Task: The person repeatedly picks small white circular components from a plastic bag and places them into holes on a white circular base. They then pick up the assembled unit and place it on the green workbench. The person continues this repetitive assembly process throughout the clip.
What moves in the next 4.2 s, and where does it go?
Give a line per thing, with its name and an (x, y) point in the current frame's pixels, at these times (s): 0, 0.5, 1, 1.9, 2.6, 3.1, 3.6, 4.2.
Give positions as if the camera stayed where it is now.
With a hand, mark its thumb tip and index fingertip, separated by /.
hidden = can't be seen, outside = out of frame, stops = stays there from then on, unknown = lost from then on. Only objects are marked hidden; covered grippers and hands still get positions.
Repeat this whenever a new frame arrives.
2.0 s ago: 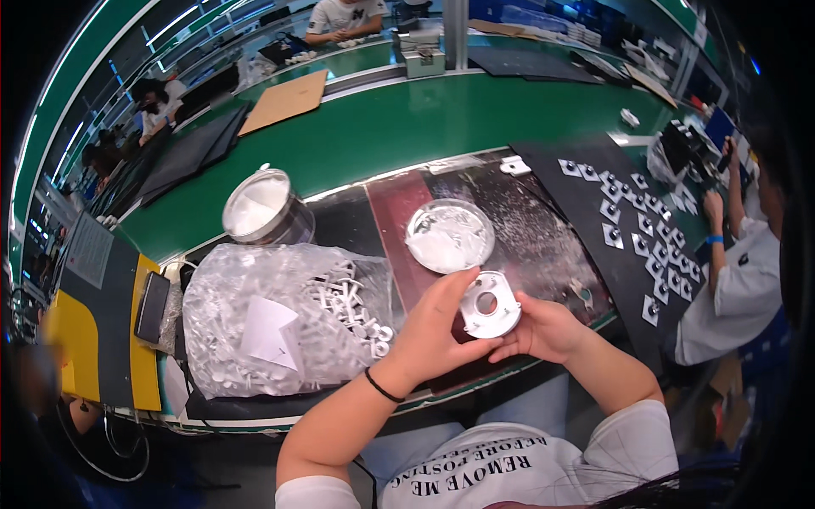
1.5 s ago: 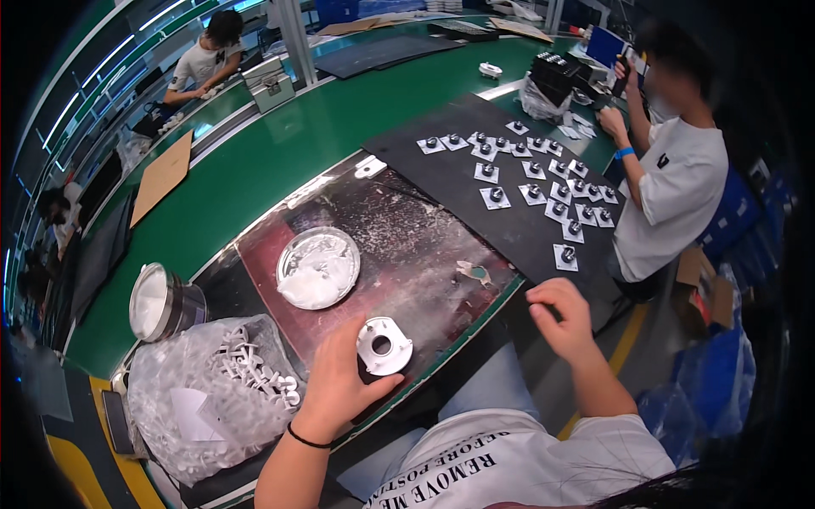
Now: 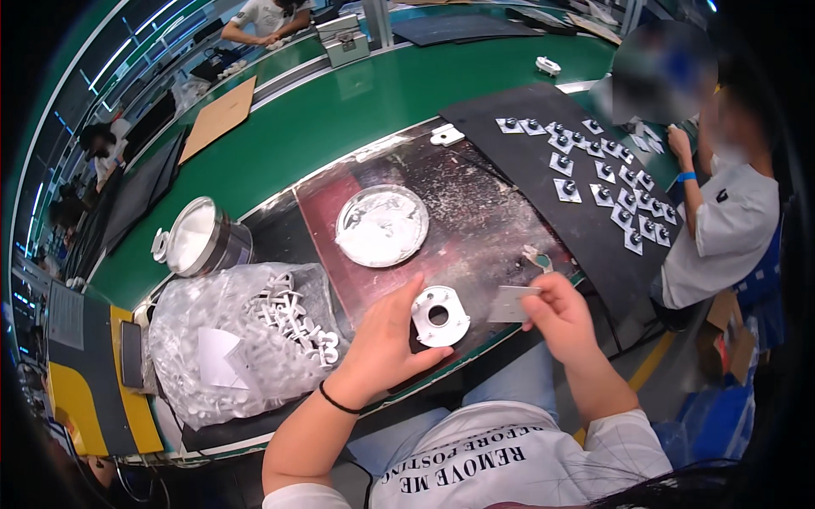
white round plastic base: (439, 316) (439, 321) (437, 322) (441, 284) (448, 293) (405, 343) (405, 343) (410, 331)
square metal plate: (512, 304) (442, 316) (442, 316) (451, 274) (457, 283) (407, 335) (407, 335) (413, 327)
white round-headed pin: hidden hidden hidden hidden hidden (367, 286) (402, 307) (415, 220)
left hand: (444, 351)/(421, 273) (451, 352)/(421, 269) (451, 352)/(425, 269) (343, 334)/(323, 311) (327, 338)/(326, 333) (364, 301)/(363, 274) (385, 315)/(371, 300) (422, 362)/(386, 271)
right hand: (528, 300)/(525, 287) (453, 308)/(453, 287) (449, 309)/(452, 296) (465, 295)/(475, 282) (466, 321)/(473, 260) (450, 332)/(436, 290) (400, 319)/(383, 296) (421, 225)/(416, 216)

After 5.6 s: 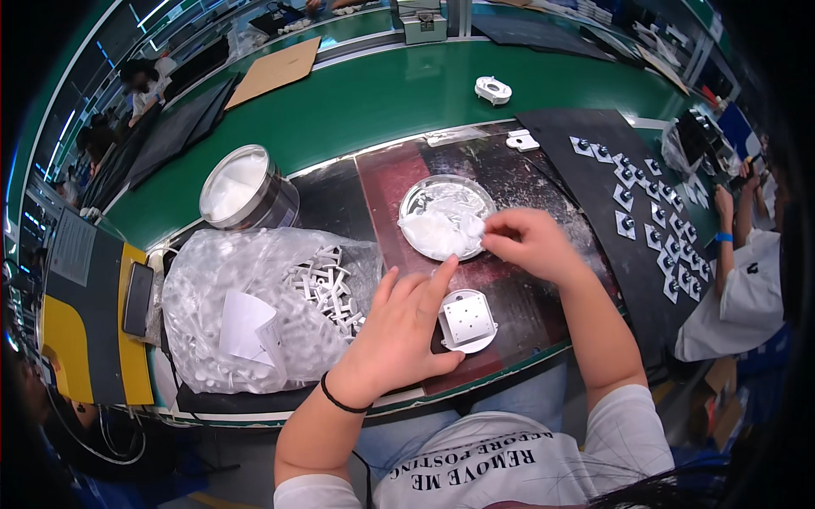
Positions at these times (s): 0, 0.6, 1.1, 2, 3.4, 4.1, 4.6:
white round plastic base: (467, 322) (468, 325) (466, 323) (469, 105) (409, 112) stops
square metal plate: (467, 318) (468, 319) (467, 318) (472, 95) (409, 103) stops
white round-headed pin: (478, 232) (470, 281) (459, 293) (481, 86) (420, 93) stops
white round plastic base: (493, 90) (493, 90) (493, 90) (493, 90) (472, 313) (495, 329) (497, 328)
square metal plate: (671, 289) (671, 289) (671, 289) (671, 289) (671, 289) (662, 292) (630, 300)
left hand: (455, 358)/(449, 256) (464, 354)/(448, 247) (463, 352)/(448, 243) (462, 304)/(449, 245) (488, 335)/(474, 255) (479, 356)/(474, 273) (482, 355)/(484, 280)
right hand: (488, 240)/(484, 236) (475, 293)/(462, 281) (491, 286)/(478, 272) (486, 101)/(483, 103) (488, 284)/(478, 268) (638, 316)/(651, 299) (619, 324)/(624, 313)

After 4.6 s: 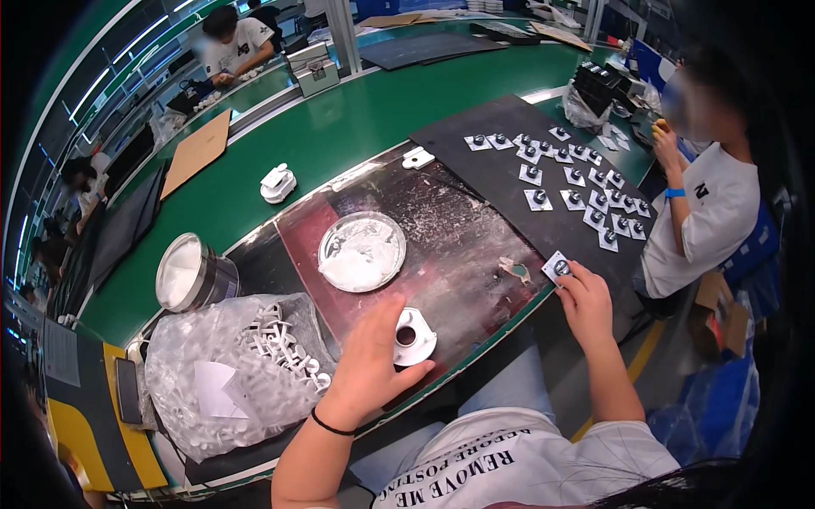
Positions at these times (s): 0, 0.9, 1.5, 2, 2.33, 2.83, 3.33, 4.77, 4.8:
square metal plate: (556, 267) (402, 339) (388, 338) (386, 338) (387, 342) (387, 339) (391, 336) (399, 333) (399, 333)
left hand: (426, 364)/(400, 297) (420, 365)/(384, 284) (421, 363)/(374, 279) (414, 356)/(372, 278) (418, 359)/(373, 277) (418, 359)/(372, 276) (418, 362)/(374, 277) (284, 339)/(290, 327) (283, 339)/(289, 327)
right hand: (563, 291)/(563, 280) (436, 321)/(401, 308) (411, 318)/(407, 302) (421, 349)/(411, 321) (430, 349)/(409, 331) (431, 348)/(409, 331) (435, 345)/(411, 331) (469, 326)/(459, 311) (469, 325)/(458, 311)

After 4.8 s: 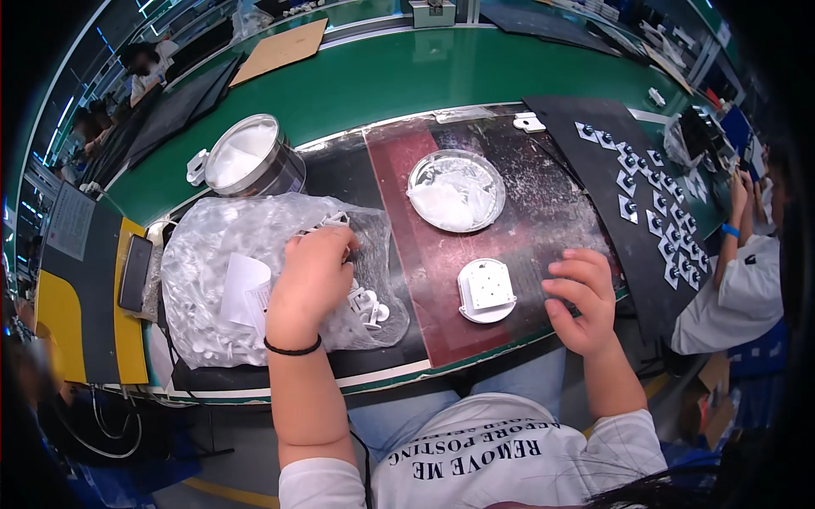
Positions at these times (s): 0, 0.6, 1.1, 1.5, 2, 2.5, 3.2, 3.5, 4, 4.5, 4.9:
white round-headed pin: hidden (420, 263) (490, 211) (490, 194) (488, 195) (492, 201) (509, 209) (503, 213) (513, 229) (499, 248) (497, 254)
left hand: (339, 256)/(351, 245) (413, 259)/(401, 243) (430, 244)/(425, 206) (433, 247)/(434, 217) (437, 252)/(438, 222) (436, 253)/(439, 224) (443, 257)/(445, 226) (443, 258)/(447, 227) (482, 328)/(465, 216) stops
right hand: (548, 303)/(547, 285) (468, 287)/(463, 263) (493, 223)/(490, 209) (498, 197)/(499, 192) (495, 196)/(498, 196) (499, 196)/(500, 193) (515, 211)/(518, 203) (515, 217)/(516, 209) (508, 247)/(498, 237) (495, 264)/(486, 252) (492, 268)/(488, 254)

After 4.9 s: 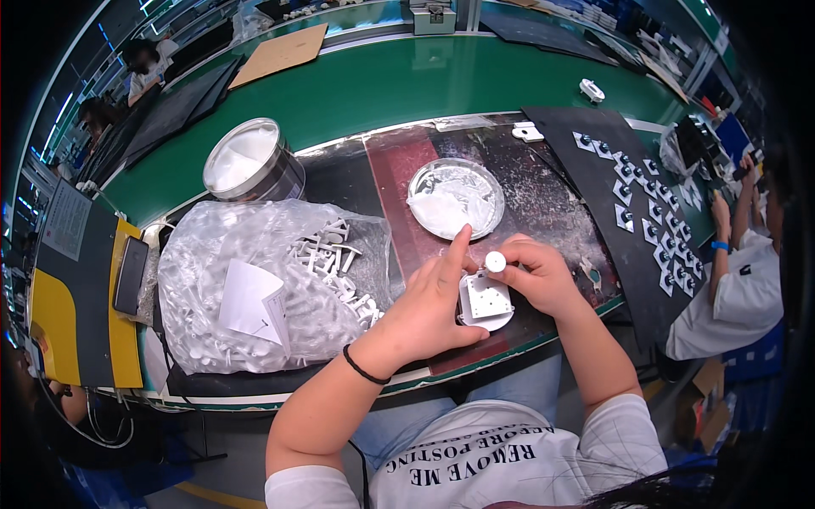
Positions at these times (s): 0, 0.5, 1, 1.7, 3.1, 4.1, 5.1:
white round plastic base: (484, 302) (486, 301) (488, 301) (499, 279) (374, 82) stops
square metal plate: (488, 298) (489, 297) (490, 297) (501, 276) (374, 73) stops
white round-headed pin: (494, 262) (497, 263) (489, 270) (497, 247) (378, 63) stops
white round plastic base: (591, 90) (591, 90) (591, 90) (591, 90) (516, 80) (528, 291) (564, 305)
square metal plate: (666, 282) (666, 282) (666, 282) (666, 282) (666, 282) (666, 282) (645, 288)
right hand: (491, 277)/(487, 262) (490, 279)/(486, 264) (512, 271)/(499, 260) (520, 271)/(507, 251) (516, 100)/(511, 95) (522, 293)/(520, 295) (611, 324)/(629, 297)

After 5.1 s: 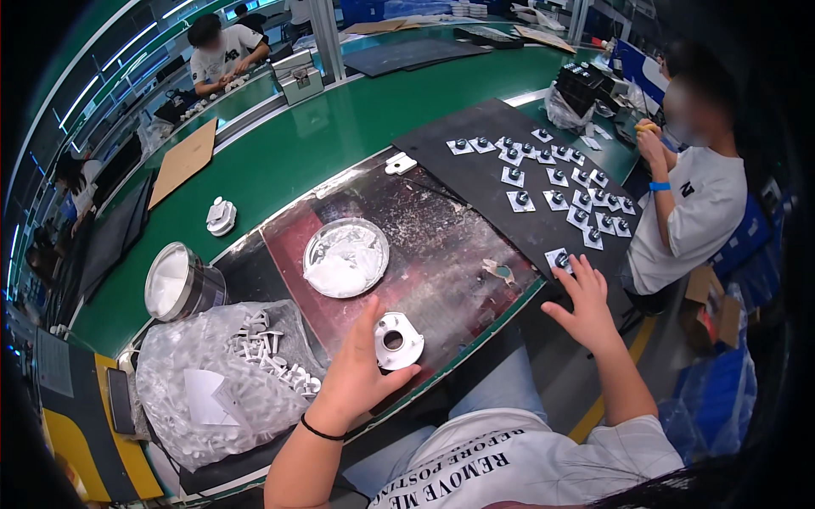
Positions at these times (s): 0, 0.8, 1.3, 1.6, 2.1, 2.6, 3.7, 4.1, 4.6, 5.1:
square metal plate: (559, 261) (539, 282) (391, 342) (375, 348) (377, 342) (386, 342) (395, 339) stops
white round-headed pin: hidden hidden hidden hidden hidden hidden hidden hidden (295, 314) (349, 304)
left hand: (413, 370)/(373, 294) (420, 372)/(379, 297) (418, 370)/(370, 290) (418, 366)/(367, 283) (415, 363)/(361, 284) (416, 363)/(360, 283) (419, 367)/(364, 285) (347, 356)/(319, 309) (308, 322)/(300, 316) (351, 319)/(334, 301)
right hand: (548, 304)/(558, 270) (559, 291)/(556, 286) (432, 324)/(410, 308) (396, 331)/(385, 310) (414, 356)/(406, 327) (423, 354)/(402, 337) (425, 351)/(401, 338) (432, 345)/(414, 317) (419, 340)/(403, 322) (366, 298)/(359, 285)

